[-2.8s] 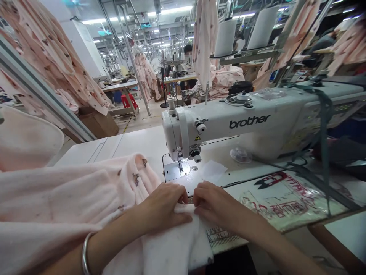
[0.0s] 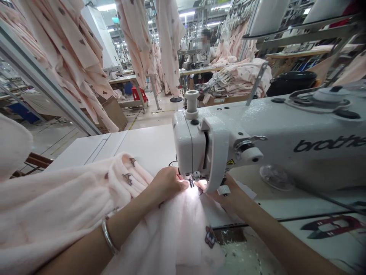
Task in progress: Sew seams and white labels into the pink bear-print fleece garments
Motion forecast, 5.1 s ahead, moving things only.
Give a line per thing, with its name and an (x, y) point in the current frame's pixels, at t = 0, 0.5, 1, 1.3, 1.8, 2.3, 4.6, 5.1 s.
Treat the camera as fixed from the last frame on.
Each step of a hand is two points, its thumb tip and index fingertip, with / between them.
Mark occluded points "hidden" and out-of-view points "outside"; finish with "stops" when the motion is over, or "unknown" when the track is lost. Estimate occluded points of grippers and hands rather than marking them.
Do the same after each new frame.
pink bear-print fleece garment: (109, 210) (105, 210) (105, 208) (106, 209) (107, 205) (99, 205) (55, 195) (55, 195)
left hand: (185, 184)/(182, 187) (185, 181)/(183, 182) (184, 180)/(181, 183) (184, 180)/(182, 182) (184, 181)/(181, 182) (177, 172)/(177, 174) unknown

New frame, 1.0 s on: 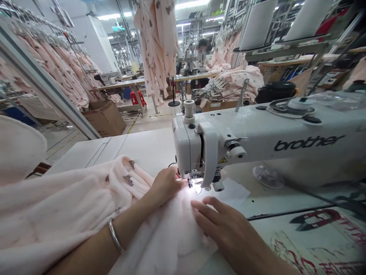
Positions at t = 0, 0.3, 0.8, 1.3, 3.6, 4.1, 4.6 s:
pink bear-print fleece garment: (109, 208) (109, 208) (111, 204) (103, 206) (71, 190) stops
left hand: (183, 181)/(180, 183) (183, 181)/(181, 183) (183, 181)/(180, 182) (177, 173)/(176, 175) unknown
right hand: (208, 219)/(196, 222) (216, 219)/(202, 220) (205, 223)/(198, 221) (201, 218)/(187, 215) unknown

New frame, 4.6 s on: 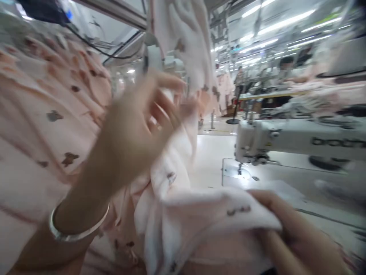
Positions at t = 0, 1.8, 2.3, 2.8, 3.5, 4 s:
pink bear-print fleece garment: (186, 214) (188, 154) (182, 157) (183, 156) (190, 161) (195, 156)
left hand: (194, 118)/(185, 97) (244, 202)/(239, 202) (227, 184)/(227, 185) (230, 173)/(225, 174) (255, 202)/(252, 200) (258, 193)/(256, 193)

